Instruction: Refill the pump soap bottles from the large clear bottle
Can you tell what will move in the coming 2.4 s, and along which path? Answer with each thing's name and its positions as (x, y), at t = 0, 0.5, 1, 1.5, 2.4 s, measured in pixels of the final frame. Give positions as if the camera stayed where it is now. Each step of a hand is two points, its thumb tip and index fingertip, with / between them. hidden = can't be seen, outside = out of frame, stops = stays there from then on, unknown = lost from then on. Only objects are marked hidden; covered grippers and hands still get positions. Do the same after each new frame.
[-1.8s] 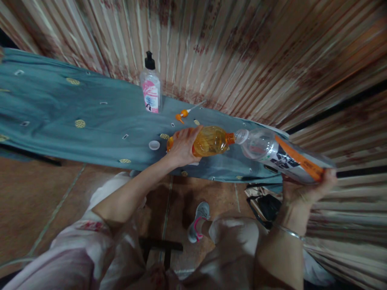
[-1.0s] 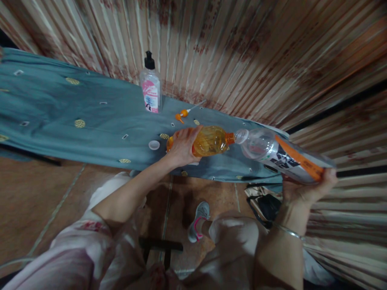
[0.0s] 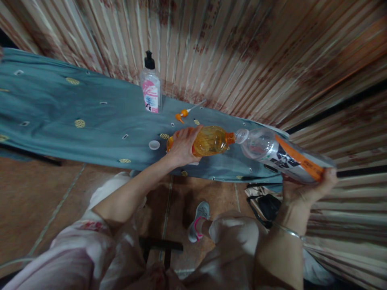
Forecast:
orange translucent soap bottle: (203, 141) (203, 141) (202, 142) (199, 141) (192, 134)
large clear bottle with orange label: (284, 156) (284, 156) (280, 156) (265, 151) (237, 140)
left hand: (199, 156)/(202, 128) (199, 156)/(201, 128) (199, 156)/(201, 128) (197, 155)/(198, 126) (192, 150)/(184, 120)
right hand: (334, 170)/(312, 159) (333, 170)/(315, 157) (328, 169)/(308, 158) (306, 162)/(290, 155) (260, 151)/(247, 144)

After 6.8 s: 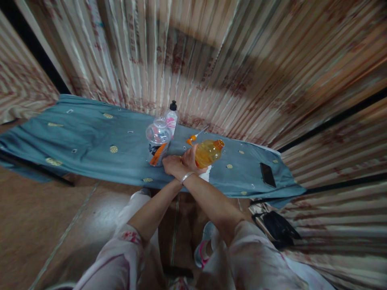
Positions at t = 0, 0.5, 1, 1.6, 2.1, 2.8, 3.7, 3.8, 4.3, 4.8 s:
orange pump head with tube: (193, 138) (193, 138) (193, 138) (193, 138) (192, 140) (314, 147) (259, 124) (244, 127) (226, 133) (222, 137)
right hand: (162, 168)/(164, 159) (161, 162)/(163, 155) (201, 195)/(195, 188) (200, 144)/(196, 138) (190, 142)/(190, 138) (312, 150)/(307, 150) (252, 135)/(252, 130) (238, 138)/(238, 132) (222, 144)/(223, 140) (218, 147)/(220, 144)

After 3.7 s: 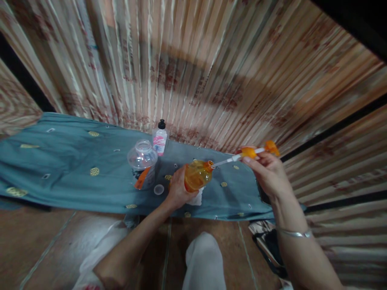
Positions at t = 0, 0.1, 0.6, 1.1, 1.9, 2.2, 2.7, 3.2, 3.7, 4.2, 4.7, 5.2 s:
orange pump head with tube: (248, 153) (232, 156) (214, 160) (209, 164) stops
right hand: (243, 159)/(243, 152) (228, 162)/(229, 154) (213, 167)/(214, 162) (209, 171)/(211, 166) (208, 171)/(207, 160) stops

